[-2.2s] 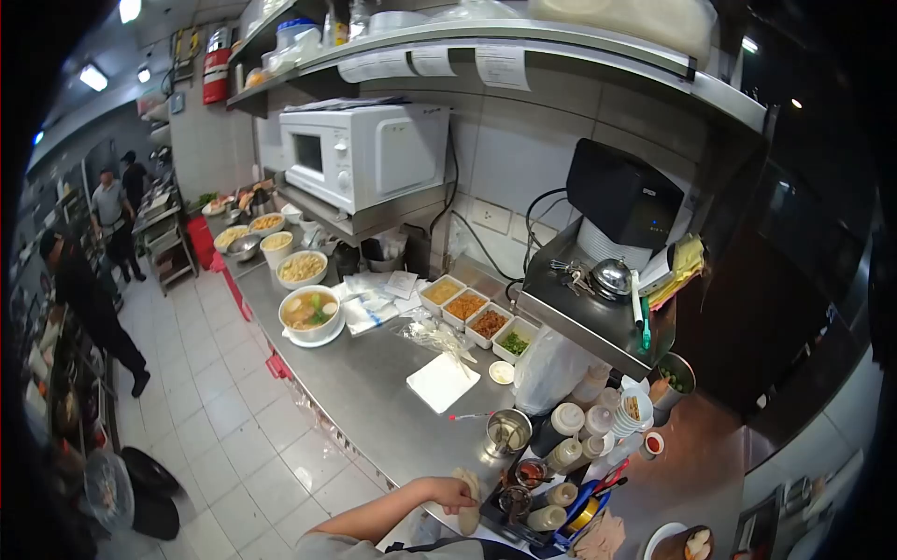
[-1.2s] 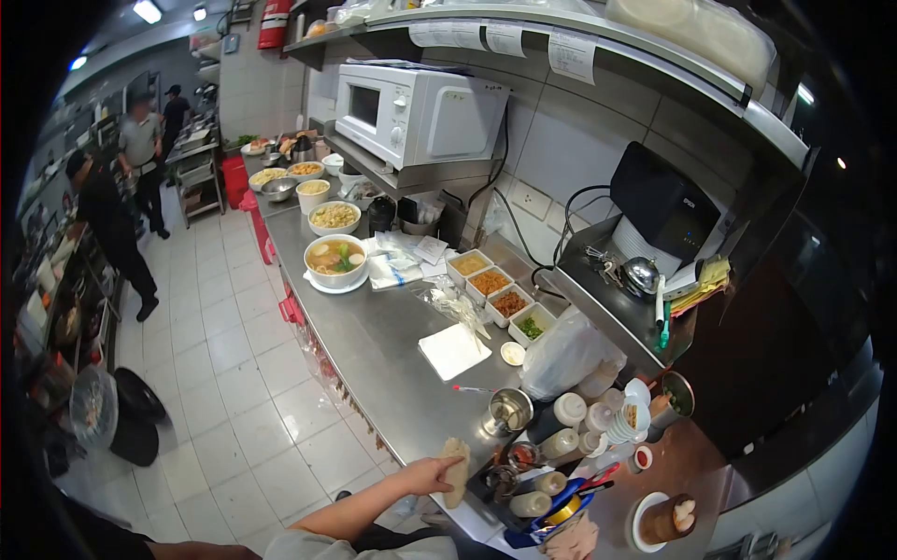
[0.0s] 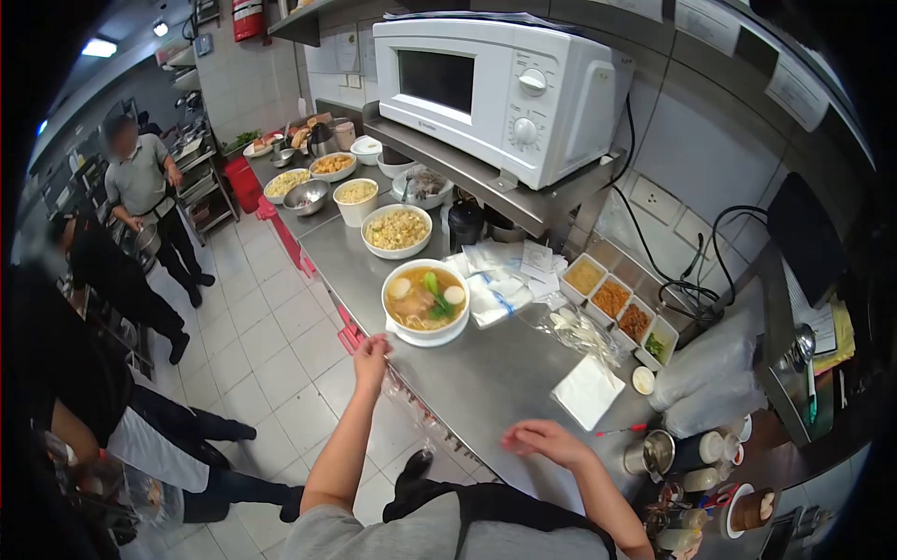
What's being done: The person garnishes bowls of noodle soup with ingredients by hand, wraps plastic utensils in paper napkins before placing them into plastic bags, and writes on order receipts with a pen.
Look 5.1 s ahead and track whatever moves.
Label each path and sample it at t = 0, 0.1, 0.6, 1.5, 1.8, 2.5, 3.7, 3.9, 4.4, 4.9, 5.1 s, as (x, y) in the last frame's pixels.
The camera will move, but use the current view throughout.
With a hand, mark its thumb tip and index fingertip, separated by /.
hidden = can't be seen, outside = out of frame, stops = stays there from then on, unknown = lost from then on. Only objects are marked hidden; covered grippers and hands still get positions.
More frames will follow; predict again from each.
white bowl of noodle soup: (425, 300) (425, 300) (425, 296) (424, 301) (419, 303) (434, 337) (504, 368) stops
white underplate: (426, 323) (426, 323) (423, 320) (426, 321) (423, 324) (437, 357) hidden hidden hidden hidden hidden
pinch of shredded yellow garnish: hidden hidden hidden hidden hidden hidden hidden hidden hidden (576, 265) (517, 334)
left hand: (381, 340)/(385, 335) (365, 308)/(371, 305) (383, 283)/(403, 279) (388, 267)/(400, 280) (392, 290)/(400, 287) (398, 349)/(404, 335) (445, 350)/(450, 334) (427, 345)/(430, 330) (426, 339)/(430, 326) (435, 336)/(442, 323) (446, 334)/(454, 321)
right hand: (517, 435)/(506, 435) (488, 383)/(475, 385) (456, 320)/(466, 308) (585, 319)/(579, 320) (657, 353)/(653, 349) (654, 345)/(653, 345) (555, 300)/(546, 294) (591, 274)/(591, 275) (598, 266)/(599, 268) (585, 279)/(586, 277) (535, 342)/(535, 344)

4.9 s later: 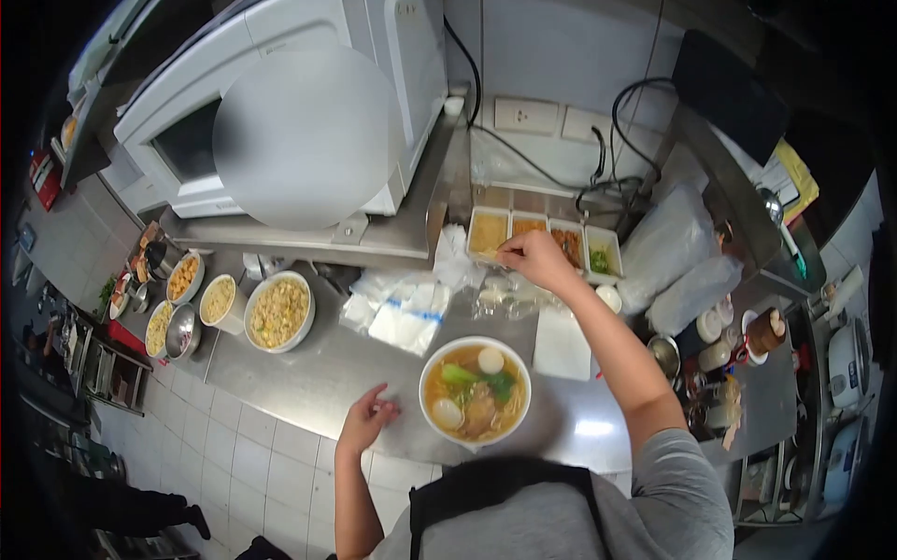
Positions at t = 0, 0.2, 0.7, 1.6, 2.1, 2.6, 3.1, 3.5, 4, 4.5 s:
white bowl of noodle soup: (475, 391) (475, 391) (475, 391) (475, 391) (475, 390) (493, 401) (625, 480) (710, 513) (761, 469) (776, 422)
white underplate: hidden hidden hidden hidden hidden hidden hidden (692, 529) (747, 482) (767, 432)
pinch of shredded yellow garnish: (486, 255) (472, 372) (474, 389) (473, 380) (469, 386) (498, 407) (665, 505) (735, 523) (776, 468) hidden
left hand: (391, 407)/(386, 385) (399, 398)/(397, 377) (466, 397)/(467, 383) (461, 401)/(462, 378) (412, 361)/(427, 360) (443, 372)/(451, 362) (585, 442)/(595, 433) (696, 480)/(700, 473) (756, 438)/(749, 432) (769, 399)/(761, 394)
right hand: (503, 259)/(502, 254) (492, 362)/(494, 362) (496, 394)/(494, 389) (502, 239)/(503, 236) (547, 381)/(540, 380) (548, 403)/(537, 390) (664, 481)/(651, 466) (732, 521)/(727, 507) (772, 485)/(769, 474) (784, 432)/(783, 424)

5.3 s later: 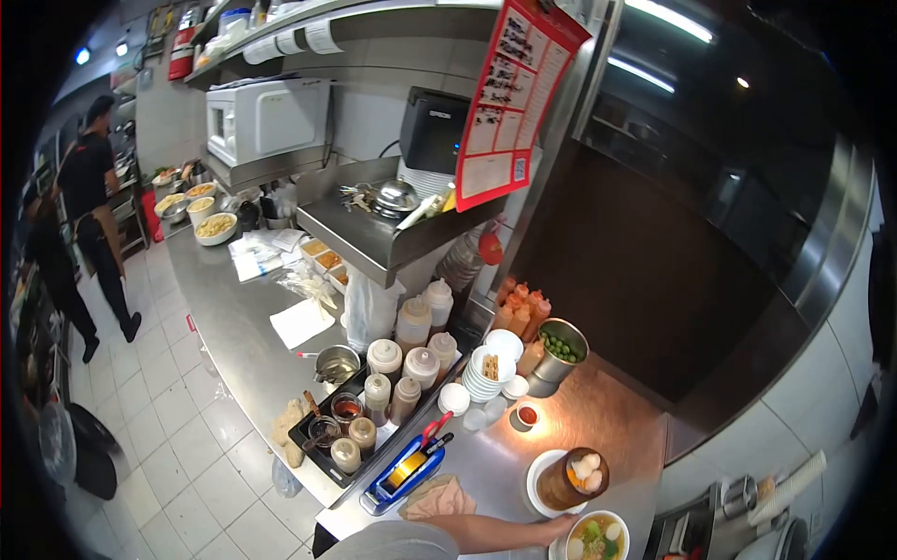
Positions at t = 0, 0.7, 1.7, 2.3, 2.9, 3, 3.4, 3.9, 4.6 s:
white underplate: outside (582, 541) stops
beige wiping cloth: (290, 430) (290, 430) (291, 409) (296, 427) stops
small wooden clothespin: hidden hidden hidden hidden (261, 445) (251, 446) (212, 403) (510, 464) (525, 443)
left hand: (581, 515)/(588, 524) outside (176, 400)/(179, 407) (258, 439)/(264, 436) (254, 452)/(260, 446) (239, 451)/(247, 446) (203, 413)/(208, 407) (269, 378)/(272, 380) (272, 379)/(277, 380)
right hand: (602, 545)/(595, 538) outside (276, 418)/(279, 418) (229, 390)/(245, 366) (230, 391)/(248, 369) (223, 393)/(243, 376) (205, 409)/(224, 404) (507, 457)/(502, 454) (518, 437)/(511, 433)

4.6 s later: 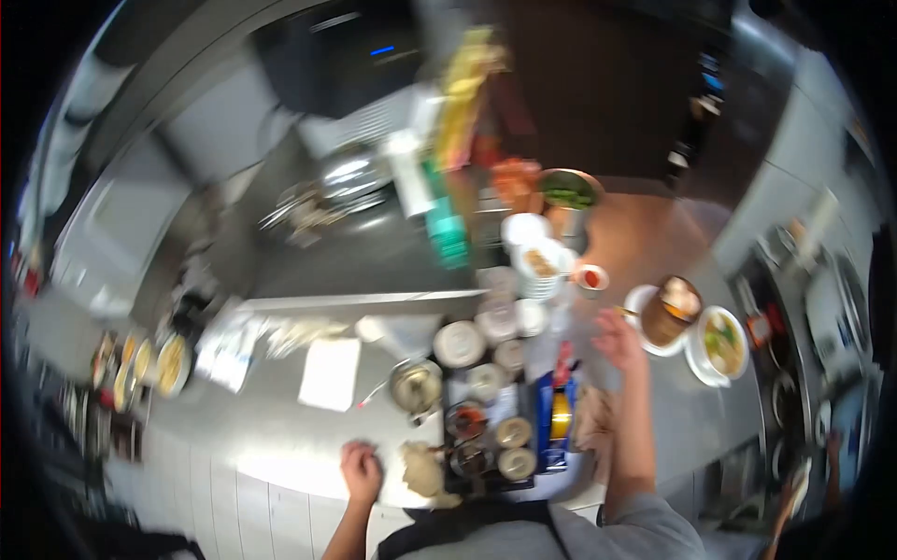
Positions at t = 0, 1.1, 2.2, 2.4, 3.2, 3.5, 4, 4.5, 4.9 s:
red pen: (374, 393) (383, 382) (327, 442) (312, 447) (315, 422) (310, 433) (329, 411) (325, 410) (242, 329)
red pen cap: hidden (386, 376) (318, 440) (303, 447) (281, 413) (284, 412) (285, 411) (268, 410) (257, 405)
printed order receipt: (85, 93) (85, 93) (282, 410) (278, 413) (282, 410) (281, 408) (284, 412) (280, 409) (159, 306)
right hand: (616, 313)/(605, 313) (376, 404)/(380, 398) (319, 436)/(317, 434) (304, 443)/(303, 444) (303, 419)/(302, 418) (298, 430)/(299, 428) (312, 407)/(311, 406) (305, 415)/(309, 412) (182, 322)/(191, 321)

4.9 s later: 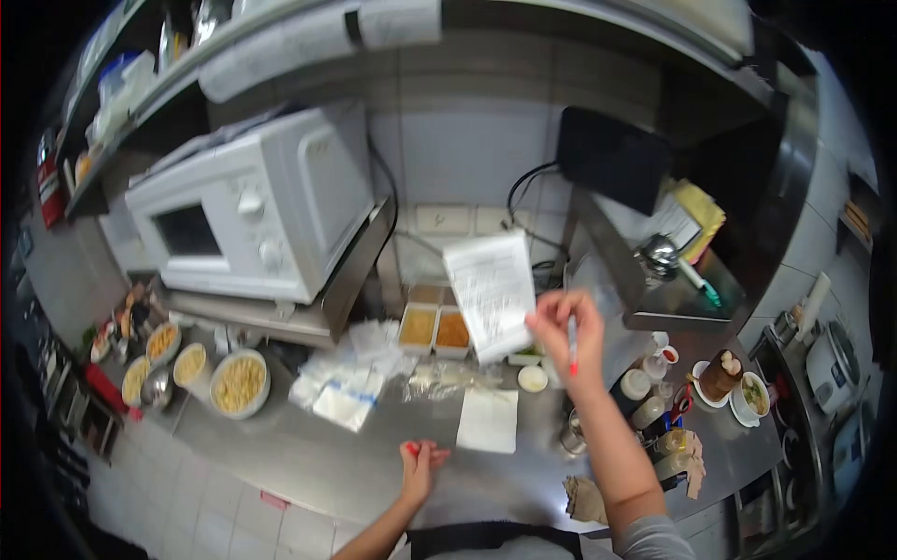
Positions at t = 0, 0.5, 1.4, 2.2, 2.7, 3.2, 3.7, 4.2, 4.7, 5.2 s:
red pen: (572, 342) (518, 385) (479, 482) (479, 463) (488, 480) (545, 410) stops
red pen cap: (413, 447) (384, 430) (431, 472) (440, 466) (502, 434) (558, 398) stops
printed order receipt: (493, 295) (442, 384) (435, 460) (434, 454) (432, 466) (459, 468) (561, 49) (606, 55) (614, 52) (614, 52)
printed order receipt: (399, 22) (399, 22) (399, 22) (399, 22) (399, 22) (399, 22) (399, 22) (399, 22) (407, 15) (549, 22)
left hand: (424, 446)/(419, 446) (433, 442)/(393, 425) (445, 493)/(421, 467) (450, 492)/(432, 463) (461, 498)/(457, 479) (452, 473)/(437, 450) (551, 101)/(546, 50) (604, 63)/(595, 23) (453, 17)/outside (548, 25)/outside
right hand: (533, 319)/(562, 319) (483, 386)/(499, 378) (457, 480)/(453, 481) (461, 449)/(447, 466) (454, 482)/(448, 483) (548, 471)/(544, 449) (553, 476)/(552, 462) stops

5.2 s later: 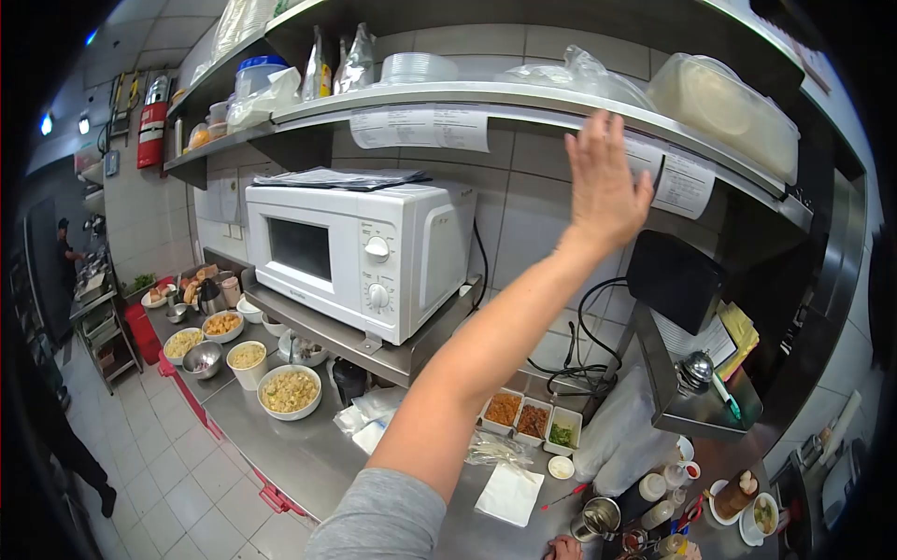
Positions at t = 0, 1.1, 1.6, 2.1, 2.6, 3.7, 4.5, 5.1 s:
printed order receipt: (412, 127) (461, 126) hidden hidden hidden hidden hidden hidden
clear plastic bag of utensils: (496, 451) (496, 451) (496, 451) (496, 451) (496, 451) (493, 446) (448, 456) (448, 456)
white plastic spoon and fork: hidden hidden hidden hidden hidden hidden (501, 448) (521, 466)
left hand: (636, 170)/(598, 113) (486, 131)/(446, 105) (505, 253)/(491, 217) (503, 500)/(489, 483) (507, 493)/(515, 490) (469, 449)/(465, 453) (417, 446)/(415, 428) (493, 466)/(504, 470)
right hand: (552, 555)/(553, 544) (549, 553)/(554, 542) outside/(571, 553) (527, 537)/(537, 525) (501, 509)/(491, 511) (526, 471)/(522, 463) (519, 470)/(518, 464) (530, 484)/(535, 482)

